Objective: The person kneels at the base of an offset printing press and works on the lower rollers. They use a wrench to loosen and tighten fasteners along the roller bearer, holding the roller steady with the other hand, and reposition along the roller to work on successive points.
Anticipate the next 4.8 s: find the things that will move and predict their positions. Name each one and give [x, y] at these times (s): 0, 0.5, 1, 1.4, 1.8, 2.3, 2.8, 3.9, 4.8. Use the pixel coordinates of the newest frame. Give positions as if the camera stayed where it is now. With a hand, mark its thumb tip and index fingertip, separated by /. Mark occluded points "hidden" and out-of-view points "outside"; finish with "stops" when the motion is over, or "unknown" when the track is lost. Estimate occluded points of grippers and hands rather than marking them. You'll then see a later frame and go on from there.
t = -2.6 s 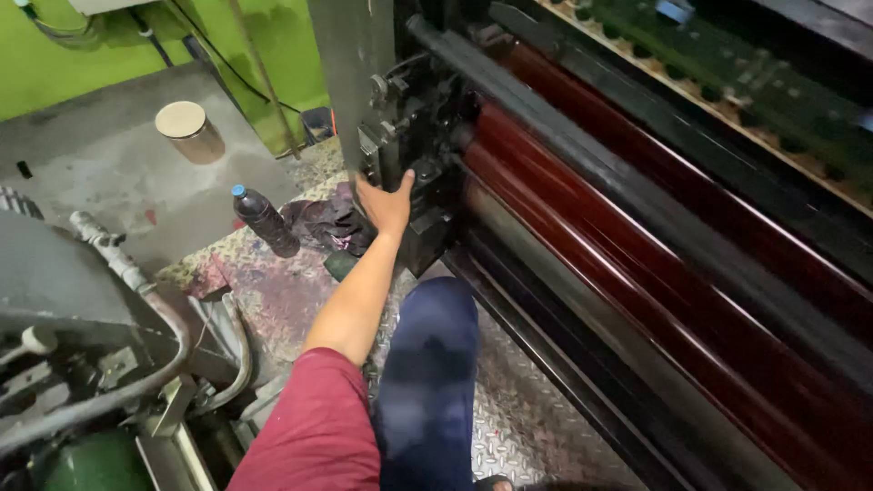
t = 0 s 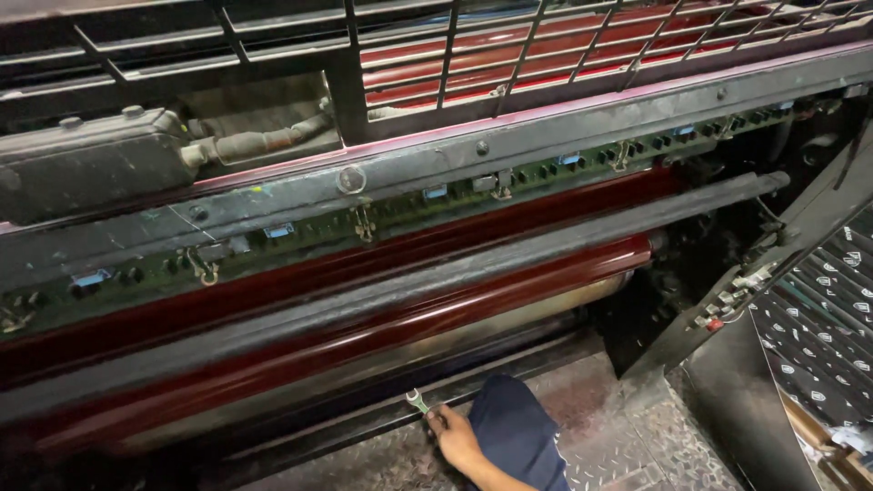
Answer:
green-handled open-end wrench: [423, 406] [422, 405] [425, 398] [433, 397] [431, 396] [429, 396] [429, 396] [371, 375] [404, 373]
right hand: [429, 414]/[432, 418] [430, 412]/[430, 415] [434, 407]/[436, 409] [440, 407]/[443, 405] [438, 407]/[439, 403] [438, 405]/[439, 406] [436, 406]/[440, 405] [368, 371]/[366, 374] [411, 382]/[411, 385]

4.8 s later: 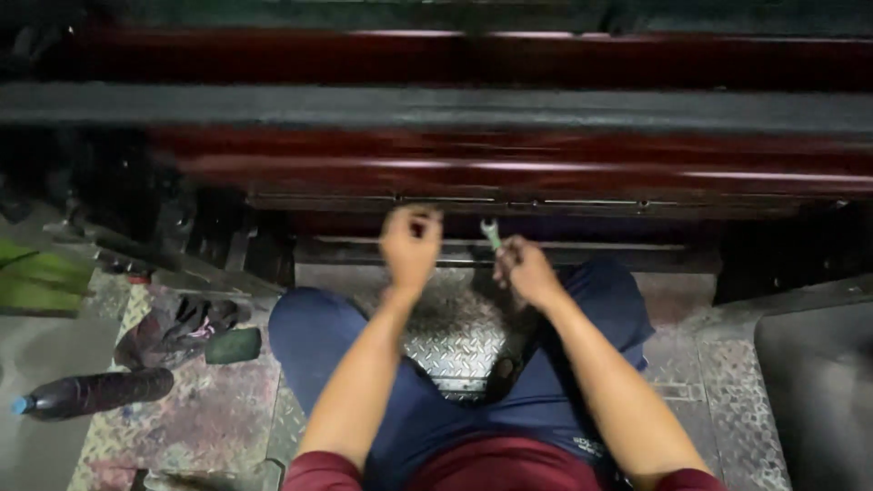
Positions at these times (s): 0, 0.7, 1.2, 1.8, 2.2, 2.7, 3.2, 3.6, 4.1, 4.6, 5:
green-handled open-end wrench: [495, 240] [483, 225] [482, 225] [483, 225] [483, 229] [488, 250] [489, 255] [495, 260] [504, 262] stops
left hand: [429, 211]/[423, 209] [468, 193]/[442, 197] [467, 194]/[445, 195] [467, 197]/[442, 199] [468, 192]/[444, 197] [465, 196]/[442, 199] [462, 195]/[443, 200] [463, 194]/[439, 195] [462, 196]/[442, 194] [466, 192]/[444, 192] [469, 188]/[450, 191]
right hand: [500, 251]/[498, 254] [490, 234]/[484, 238] [487, 233]/[481, 232] [490, 231]/[485, 229] [489, 240]/[482, 243] [494, 256]/[494, 257] [492, 257]/[487, 264] [498, 265]/[493, 272] stops

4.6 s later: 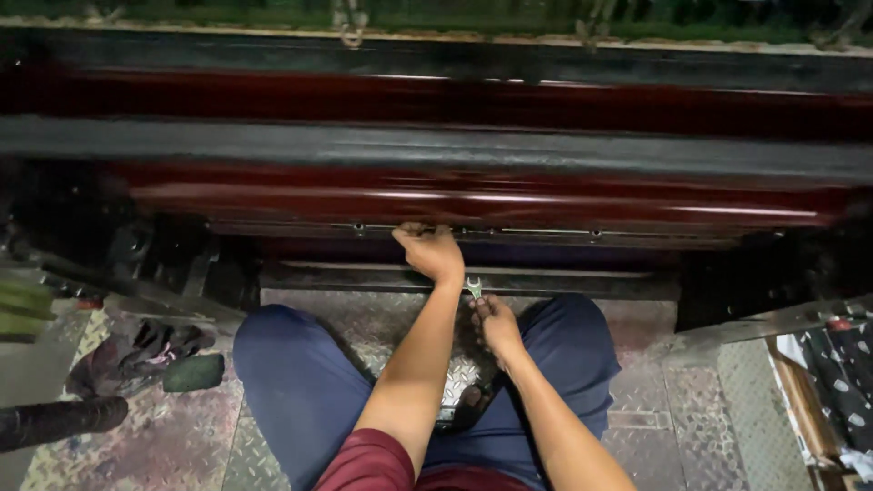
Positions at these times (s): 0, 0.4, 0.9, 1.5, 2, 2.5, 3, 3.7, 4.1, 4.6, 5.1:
green-handled open-end wrench: [476, 293] [477, 293] [480, 298] [447, 283] [427, 297] [432, 297] [456, 291] [461, 300] [456, 299] [448, 300] [448, 307]
left hand: [440, 223]/[418, 225] [443, 220]/[423, 223] [436, 220]/[416, 220] [366, 225]/[352, 225] [276, 219]/[224, 216] [284, 220]/[232, 215] [286, 224]/[240, 220] [270, 219]/[216, 213] stops
right hand: [478, 299]/[470, 306] [479, 299]/[471, 306] [479, 304]/[472, 312] [451, 290]/[443, 290] [431, 305]/[423, 306] [436, 305]/[429, 306] [462, 303]/[452, 299] [468, 312]/[456, 309] [461, 311]/[449, 305] [458, 313]/[445, 310] [456, 317]/[444, 313]

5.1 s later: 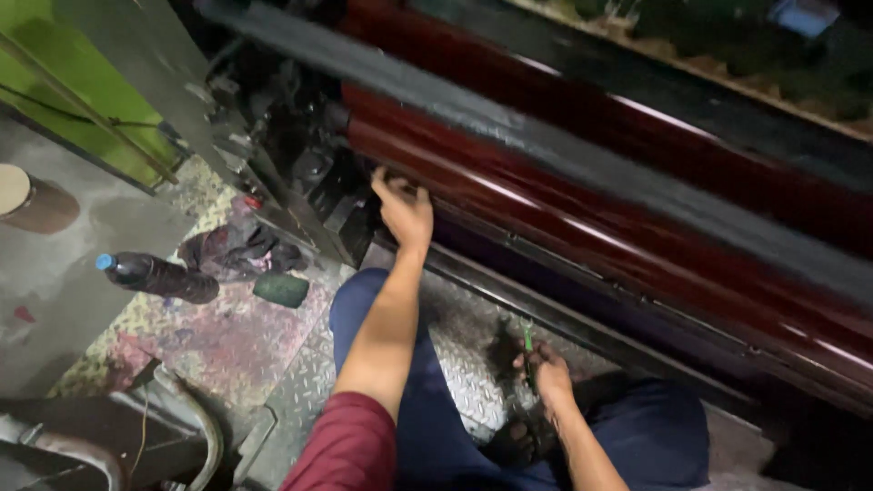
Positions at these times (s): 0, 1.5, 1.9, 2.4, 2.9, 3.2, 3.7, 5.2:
green-handled open-end wrench: [528, 342] [607, 336] [643, 329] [680, 332] [798, 417] outside outside [848, 401]
left hand: [422, 188]/[383, 166] [422, 195]/[392, 167] [412, 185]/[385, 162] [650, 326]/[644, 312] [687, 303]/[660, 291] [683, 298]/[656, 295] [684, 300]/[661, 295] [684, 294]/[666, 288]
right hand: [532, 356]/[521, 347] [600, 352]/[591, 346] [634, 335]/[622, 331] [677, 347]/[665, 343] [782, 428]/[768, 414] outside/[857, 435] [856, 452]/[869, 444] [839, 418]/outside

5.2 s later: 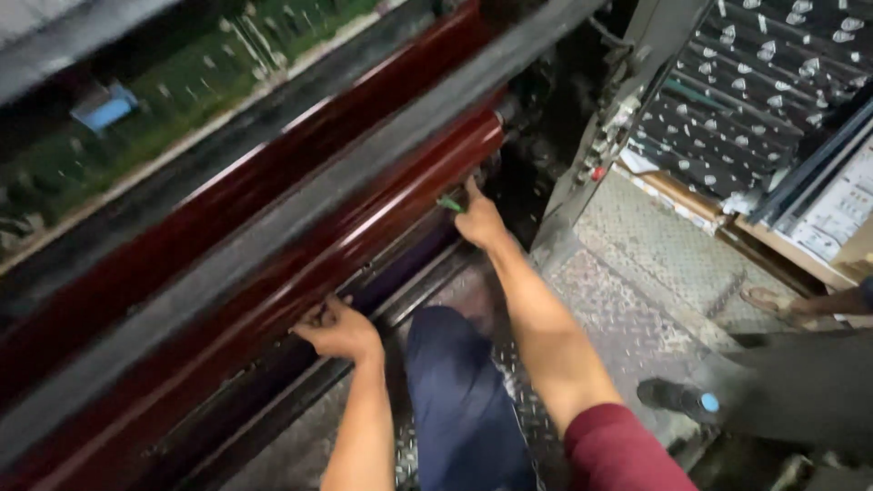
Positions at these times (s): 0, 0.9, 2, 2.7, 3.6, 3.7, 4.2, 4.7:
green-handled open-end wrench: [450, 205] [457, 212] [479, 178] [458, 204] [483, 186] [500, 179] [485, 188] [477, 189]
right hand: [461, 214]/[473, 168] [463, 217]/[472, 167] [466, 210]/[474, 196] [458, 209]/[448, 210] [492, 188]/[486, 188] [515, 190]/[502, 190] [498, 196]/[491, 189] [463, 187]/[481, 179]

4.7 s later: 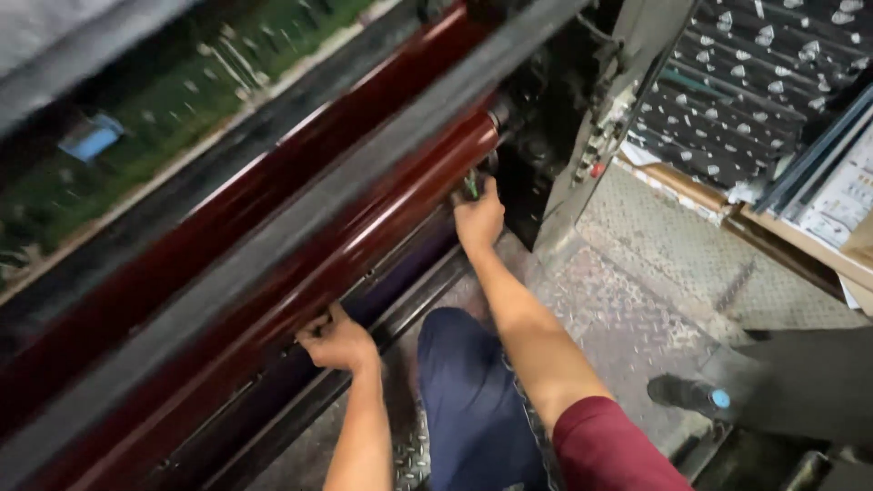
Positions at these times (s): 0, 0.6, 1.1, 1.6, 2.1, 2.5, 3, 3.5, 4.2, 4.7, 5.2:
green-handled open-end wrench: [472, 187] [474, 185] [474, 180] [472, 181] [490, 172] [469, 202] [491, 180] [461, 198] [481, 190] [464, 188] [447, 199]
right hand: [457, 185]/[476, 176] [457, 191]/[468, 170] [456, 192]/[468, 170] [457, 189]/[468, 169] [472, 191]/[483, 180] [465, 213]/[461, 208] [494, 185]/[491, 192] [454, 206]/[449, 212] [491, 192]/[479, 191] [462, 199]/[454, 198] [450, 212]/[443, 206]

